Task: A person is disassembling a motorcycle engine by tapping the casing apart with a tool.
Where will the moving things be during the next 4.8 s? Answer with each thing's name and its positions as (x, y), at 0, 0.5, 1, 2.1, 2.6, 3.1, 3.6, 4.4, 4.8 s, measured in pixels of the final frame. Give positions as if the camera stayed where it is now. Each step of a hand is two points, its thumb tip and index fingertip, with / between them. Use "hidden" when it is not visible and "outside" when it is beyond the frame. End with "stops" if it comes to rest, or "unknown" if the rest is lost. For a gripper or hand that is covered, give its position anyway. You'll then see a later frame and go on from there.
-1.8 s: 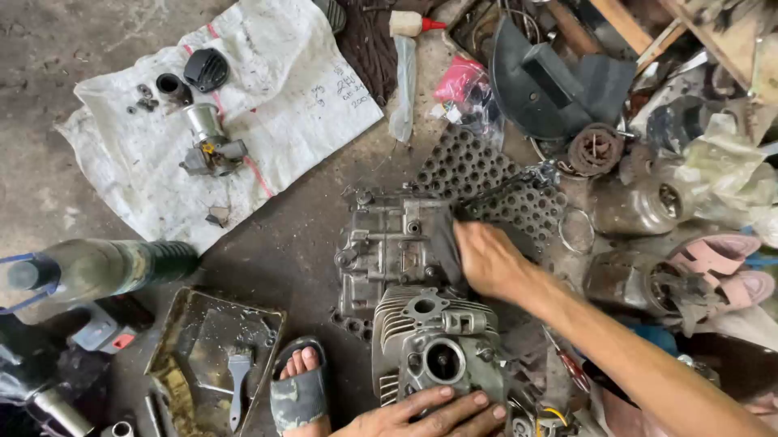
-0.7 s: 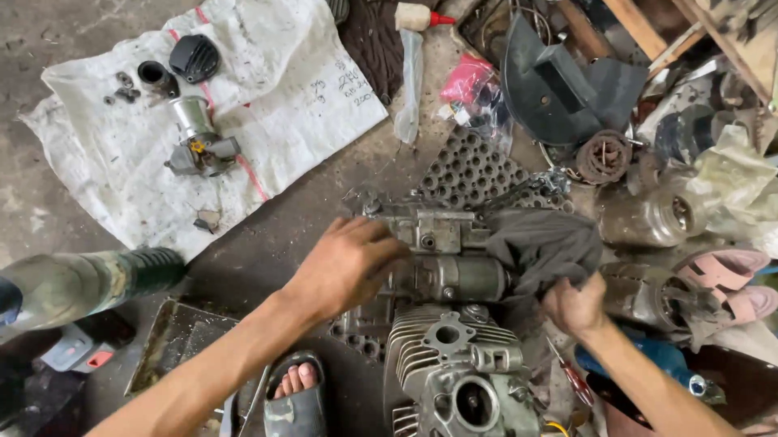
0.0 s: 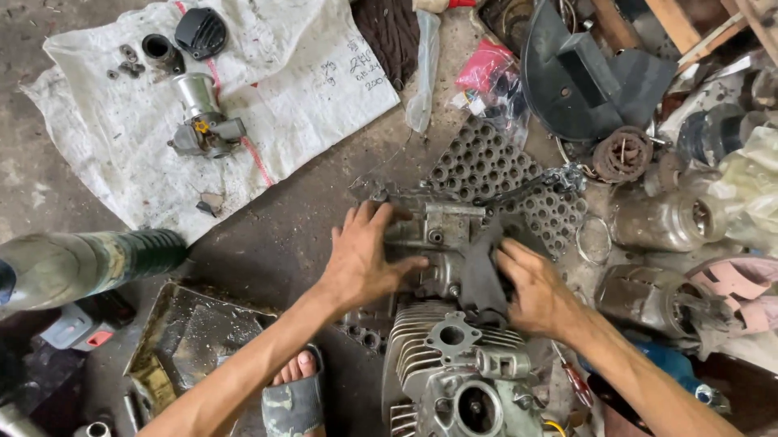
gray motorcycle engine: (444, 310) (438, 310) (441, 311) (438, 320) (425, 307) (462, 326) (407, 294) (430, 279) (450, 297)
dark gray rag: (484, 269) (487, 263) (559, 257) (546, 422) (532, 368) (517, 322) (527, 328) (545, 288) (533, 329)
left hand: (424, 275)/(404, 229) (349, 304)/(349, 284) outside outside/(422, 436) outside/(431, 420) outside/(483, 361) (352, 403)/(356, 307) (413, 364)/(352, 304) (472, 427)/(414, 312)
right hand: (479, 293)/(489, 262) (483, 278)/(490, 281) (584, 249)/(581, 272) (479, 428)/(470, 436) (470, 410)/(463, 339) (516, 313)/(501, 292) (454, 291)/(451, 286) (460, 273)/(463, 234) (551, 304)/(530, 330)

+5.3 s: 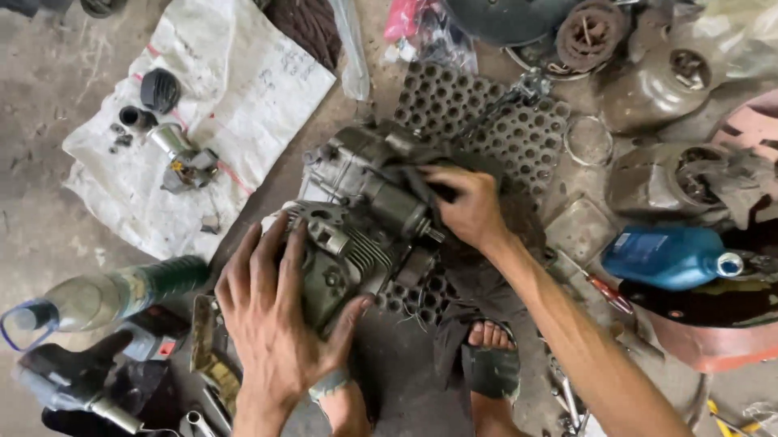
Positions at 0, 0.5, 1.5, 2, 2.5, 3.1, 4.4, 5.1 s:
gray motorcycle engine: (346, 225) (338, 234) (387, 250) (419, 267) (425, 261) (445, 269) (432, 261) (397, 244)
dark gray rag: (474, 249) (471, 247) (580, 267) (517, 271) (503, 270) (484, 280) (510, 273) (508, 273)
left hand: (366, 305)/(292, 231) (338, 295)/(273, 220) (401, 280)/(331, 224) (421, 285)/(347, 233) (407, 268)/(323, 225) (380, 298)/(323, 248) (373, 291)/(310, 251) (344, 269)/(285, 232)
right hand: (417, 200)/(413, 183) (385, 149)/(381, 149) (605, 256)/(580, 218) (433, 301)/(437, 268) (440, 291)/(446, 262) (424, 347)/(413, 338) (419, 233)/(431, 226) (425, 255)/(447, 224)

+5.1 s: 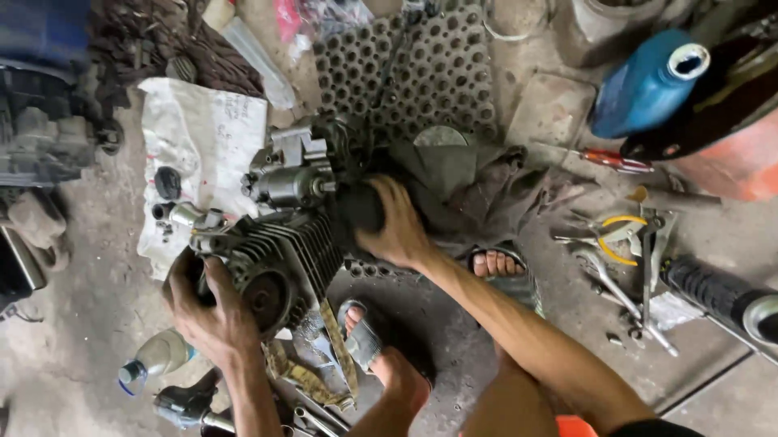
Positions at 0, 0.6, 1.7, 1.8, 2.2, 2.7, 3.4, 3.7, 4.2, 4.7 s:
gray motorcycle engine: (286, 221) (285, 223) (256, 222) (254, 225) (250, 221) (242, 231) (238, 219) (234, 230) (213, 243) (218, 245)
dark gray rag: (456, 194) (460, 192) (423, 197) (402, 211) (384, 209) (381, 214) (369, 222) (365, 222) (352, 228) (356, 237)
left hand: (208, 264)/(184, 252) (218, 265)/(196, 253) (191, 269)/(160, 255) (187, 270)/(155, 253) (183, 265)/(144, 254) (188, 271)/(147, 264) (144, 320)/(133, 268) (138, 344)/(114, 296) (125, 354)/(127, 295) (156, 301)/(160, 257)
right hand: (360, 215)/(376, 176) (371, 196)/(379, 172) (379, 229)/(377, 235) (328, 261)/(333, 259) (283, 288)/(291, 276) (289, 275)/(287, 257) (278, 303)/(291, 293) (276, 289)/(287, 280) (247, 279)/(258, 271) (251, 325)/(265, 308)

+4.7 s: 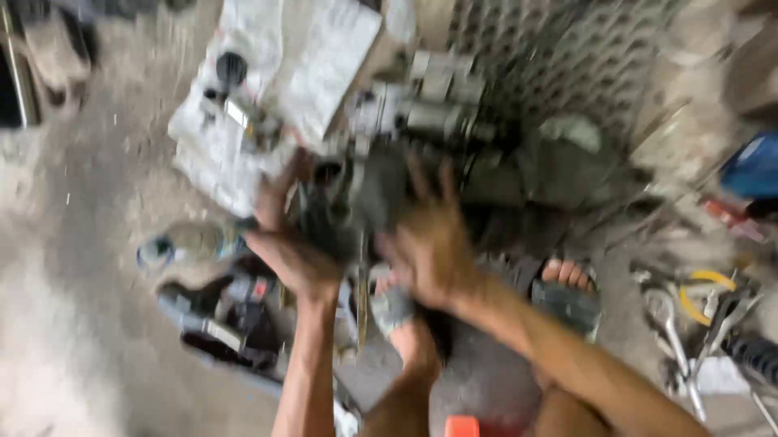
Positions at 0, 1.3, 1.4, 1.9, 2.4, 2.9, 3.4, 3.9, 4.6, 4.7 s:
gray motorcycle engine: (383, 152) (405, 164) (409, 159) (413, 159) (419, 159) (415, 163) (408, 156) (394, 152) (369, 105) (362, 121)
dark gray rag: (498, 200) (541, 197) (542, 192) (541, 200) (541, 214) (621, 289) stops
left hand: (297, 188)/(310, 140) (297, 191)/(322, 203) (295, 188)/(322, 208) (304, 191)/(323, 182) (302, 191)/(316, 174) (302, 201)/(321, 223) (299, 200)/(323, 210) (278, 243)/(312, 185) (254, 94)/(303, 13) (267, 119)/(311, 46)
right hand: (373, 254)/(382, 241) (428, 241)/(440, 225) (430, 258)/(436, 243) (437, 261)/(434, 249) (491, 274)/(478, 245) (649, 355)/(658, 365) (489, 181)/(512, 158) (358, 294)/(368, 214) (369, 66)/outside (359, 111)/(379, 34)

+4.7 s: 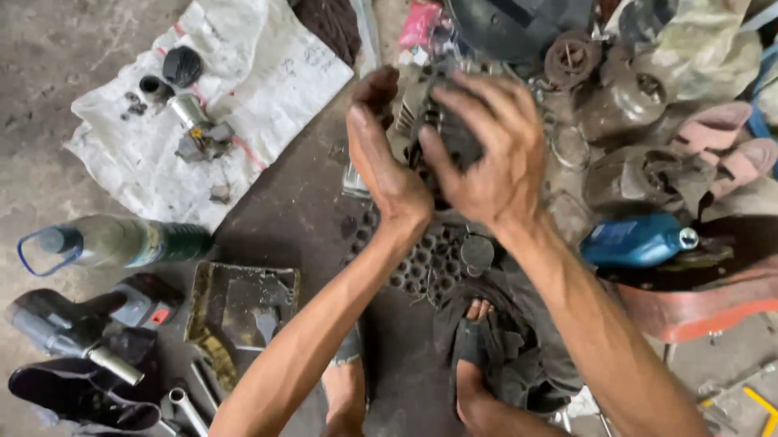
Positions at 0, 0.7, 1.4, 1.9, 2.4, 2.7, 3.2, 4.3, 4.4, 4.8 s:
gray motorcycle engine: (419, 140) (428, 161) (411, 168) (425, 131) (441, 123) (433, 127) (419, 169) (433, 212) (429, 219) (405, 235)
round engine side cover with wire: (478, 243) (491, 234) (494, 216) (491, 238) (323, 216) (312, 168) stops
left hand: (361, 115)/(388, 73) (509, 312)/(489, 285) (495, 259)/(467, 222) (498, 271)/(456, 226) (342, 256)/(300, 221) (330, 200)/(288, 175) (341, 192)/(293, 167) (396, 266)/(397, 229) (373, 260)/(381, 232) (280, 251)/(287, 227)
right hand: (424, 131)/(439, 82) (418, 127)/(436, 83) (435, 115)/(450, 76) (450, 26)/(461, 6) (465, 10)/outside (458, 39)/(469, 14) (431, 147)/(447, 110) (456, 123)/(444, 115) (457, 132)/(448, 120) (497, 171)/(500, 162)

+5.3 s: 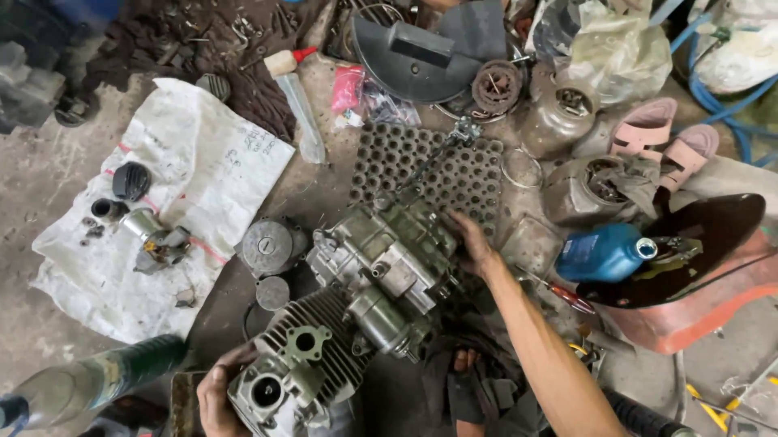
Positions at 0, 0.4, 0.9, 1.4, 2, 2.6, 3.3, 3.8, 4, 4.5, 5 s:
gray motorcycle engine: (350, 310) (352, 305) (390, 323) (380, 271) (376, 240) (353, 235) (341, 236) (348, 235) stops
shallow oily tray: (188, 407) (188, 407) (188, 407) (188, 407) (188, 407) (188, 407) (188, 407) (188, 407) (231, 428) (243, 429) (262, 387)
left hand: (220, 368)/(259, 344) (218, 363)/(250, 356) (254, 338)/(261, 348) (243, 260)/(257, 264) (237, 232)/(243, 241) (228, 229)/(235, 240) (226, 249)/(234, 254) (218, 396)/(229, 399) outside outside outside
right hand: (451, 216)/(440, 224) (446, 220)/(433, 231) (496, 246)/(485, 251) (470, 186)/(485, 201) (461, 166)/(467, 177) (441, 153)/(450, 166) (426, 152)/(434, 167) (509, 348)/(515, 321) (520, 336)/(533, 331) (321, 417)/(307, 401) (307, 391)/(300, 372)

